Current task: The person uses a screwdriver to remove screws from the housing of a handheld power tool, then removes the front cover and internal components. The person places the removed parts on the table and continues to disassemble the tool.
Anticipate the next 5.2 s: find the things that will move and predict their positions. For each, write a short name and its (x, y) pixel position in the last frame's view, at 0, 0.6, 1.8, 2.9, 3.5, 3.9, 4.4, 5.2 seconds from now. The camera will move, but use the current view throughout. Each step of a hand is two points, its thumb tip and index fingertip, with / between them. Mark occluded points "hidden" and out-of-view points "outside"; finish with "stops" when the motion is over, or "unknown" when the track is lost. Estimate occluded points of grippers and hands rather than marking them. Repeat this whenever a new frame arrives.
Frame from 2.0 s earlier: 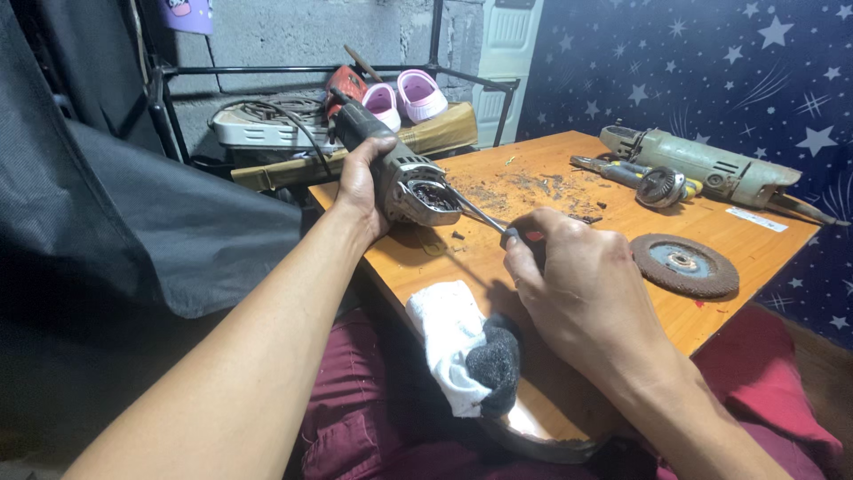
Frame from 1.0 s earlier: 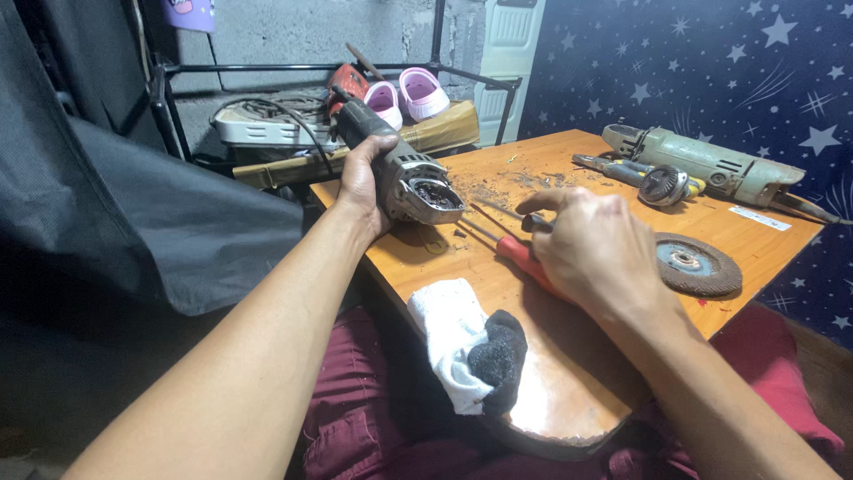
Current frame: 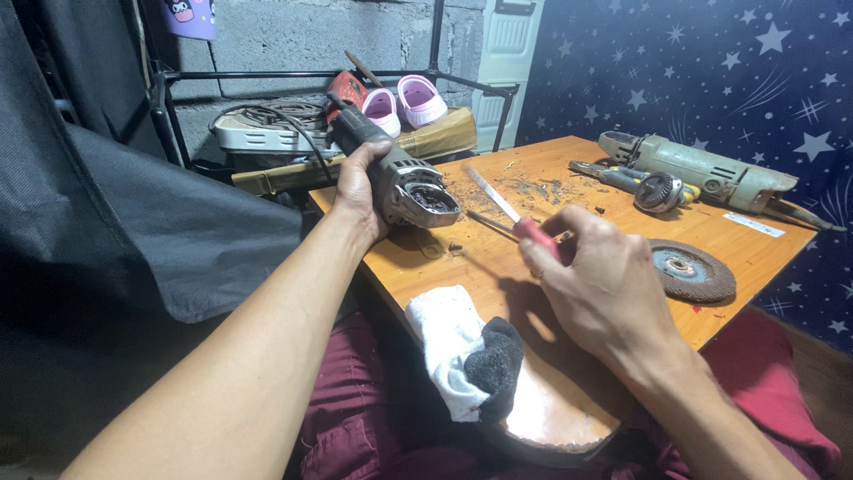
red-handled screwdriver: (528, 232) (518, 243) (520, 239) (522, 238) (513, 239) stops
right hand: (532, 243)/(548, 253) (518, 251)/(533, 241) (520, 253)/(541, 250) (518, 235)/(523, 270) (507, 237)/(519, 267) (521, 258)/(522, 261) (501, 238)/(520, 279) (511, 264)/(530, 250)

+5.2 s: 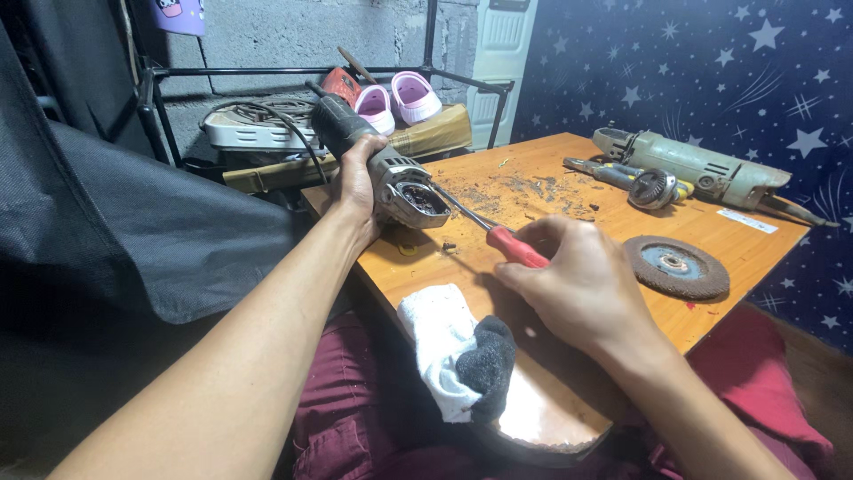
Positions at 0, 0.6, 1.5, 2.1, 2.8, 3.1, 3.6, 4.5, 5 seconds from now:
right hand: (506, 266)/(526, 250) (511, 258)/(524, 237) (479, 232)/(492, 268) (484, 237)/(483, 253) (489, 245)/(496, 236) (487, 241)/(484, 247) (490, 242)/(483, 257) (496, 241)/(512, 248) (488, 245)/(504, 223)

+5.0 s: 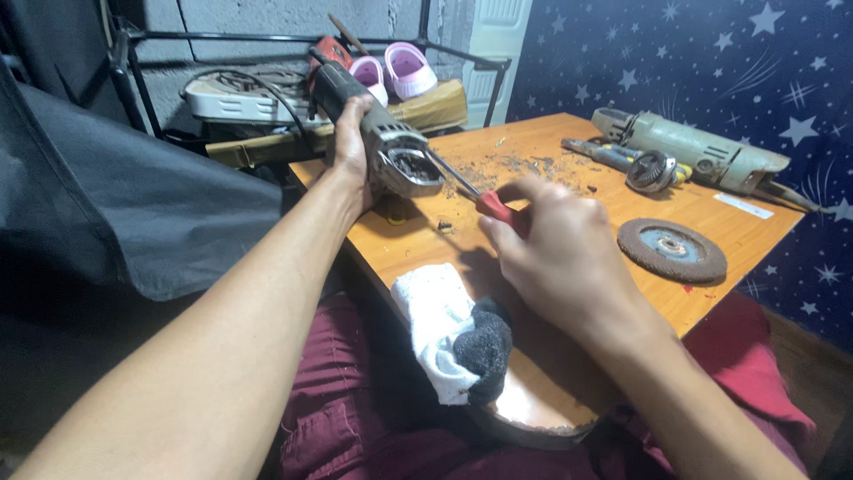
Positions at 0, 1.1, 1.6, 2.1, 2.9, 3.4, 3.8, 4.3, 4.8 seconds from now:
dark grey angle grinder with open gear head: (375, 125) (375, 121) (375, 125) (376, 123) (388, 113) (389, 120) stops
left hand: (366, 96)/(394, 115) (367, 92)/(393, 116) (368, 95)/(396, 115) (368, 94)/(394, 113) (381, 89)/(410, 105) (392, 95)/(411, 110) stops
right hand: (486, 214)/(503, 193) (488, 212)/(498, 197) (483, 198)/(472, 219) (481, 202)/(479, 213) (494, 225)/(518, 192) (500, 187)/(480, 209) (502, 210)/(500, 223) (491, 209)/(505, 197) (494, 214)/(492, 202)

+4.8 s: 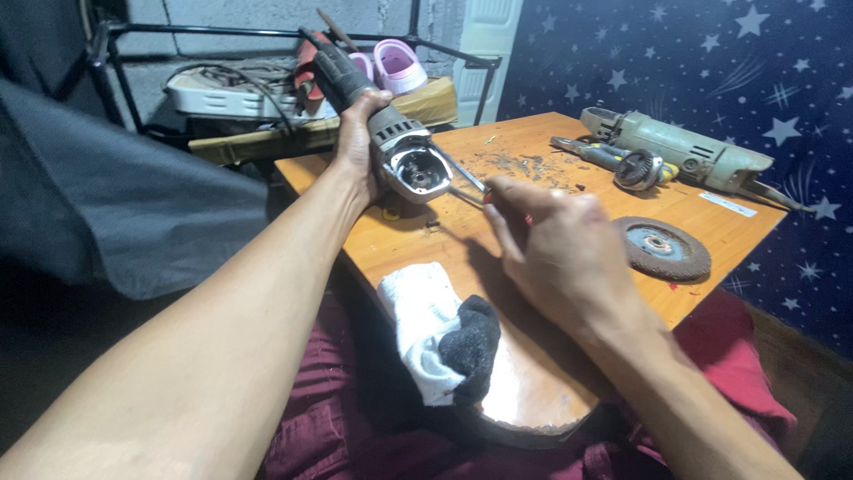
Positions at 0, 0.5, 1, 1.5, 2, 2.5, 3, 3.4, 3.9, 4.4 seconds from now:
right hand: (491, 210)/(489, 198) (496, 211)/(502, 186) (501, 219)/(509, 208) (495, 178)/(474, 193) (498, 195)/(480, 199) (483, 199)/(482, 183) (486, 209)/(478, 179) (495, 192)/(468, 198) (478, 202)/(465, 172) (484, 193)/(463, 175)

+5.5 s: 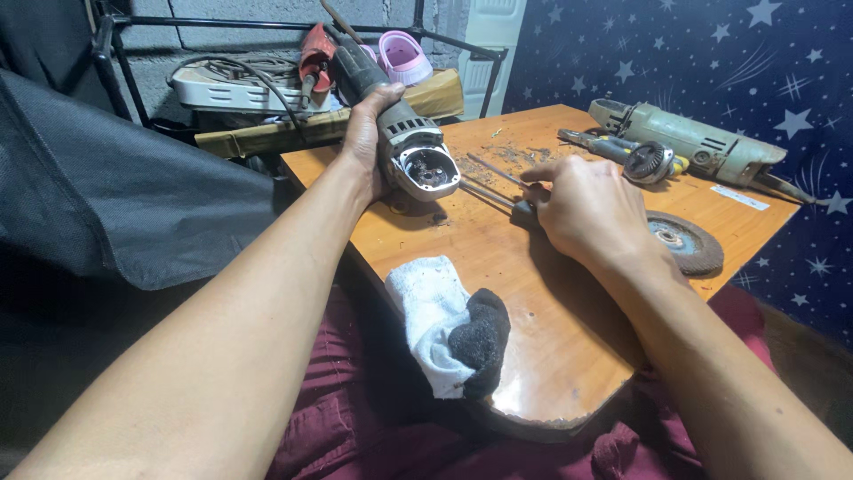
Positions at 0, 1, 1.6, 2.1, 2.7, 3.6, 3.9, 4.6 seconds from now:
right hand: (532, 195)/(527, 177) (574, 193)/(571, 179) (506, 123)/(505, 129) (430, 139)/(440, 130) (414, 149)/(427, 135) (420, 142)/(429, 137) (417, 141)/(441, 139) (423, 135)/(442, 150)

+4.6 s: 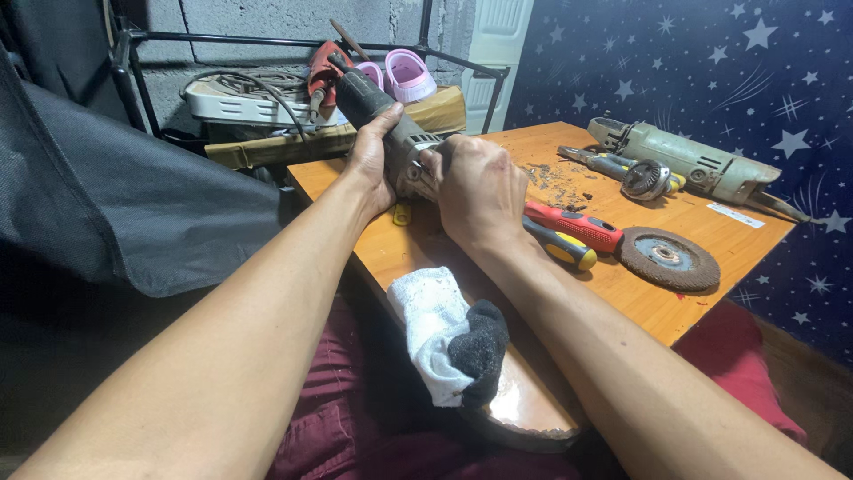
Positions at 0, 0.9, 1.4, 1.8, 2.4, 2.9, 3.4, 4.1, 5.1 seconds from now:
red-handled screwdriver: (541, 212) (529, 212) (537, 173) (478, 176) (483, 175) (505, 173) (503, 177) (500, 214) (508, 204)
right hand: (425, 152)/(444, 166) (522, 183)/(543, 190) (528, 167)/(548, 175) (467, 174)/(487, 172) (479, 169)/(502, 165) (517, 164)/(524, 167) (513, 186)/(521, 174) (502, 220)/(512, 213) (504, 207)/(513, 191)

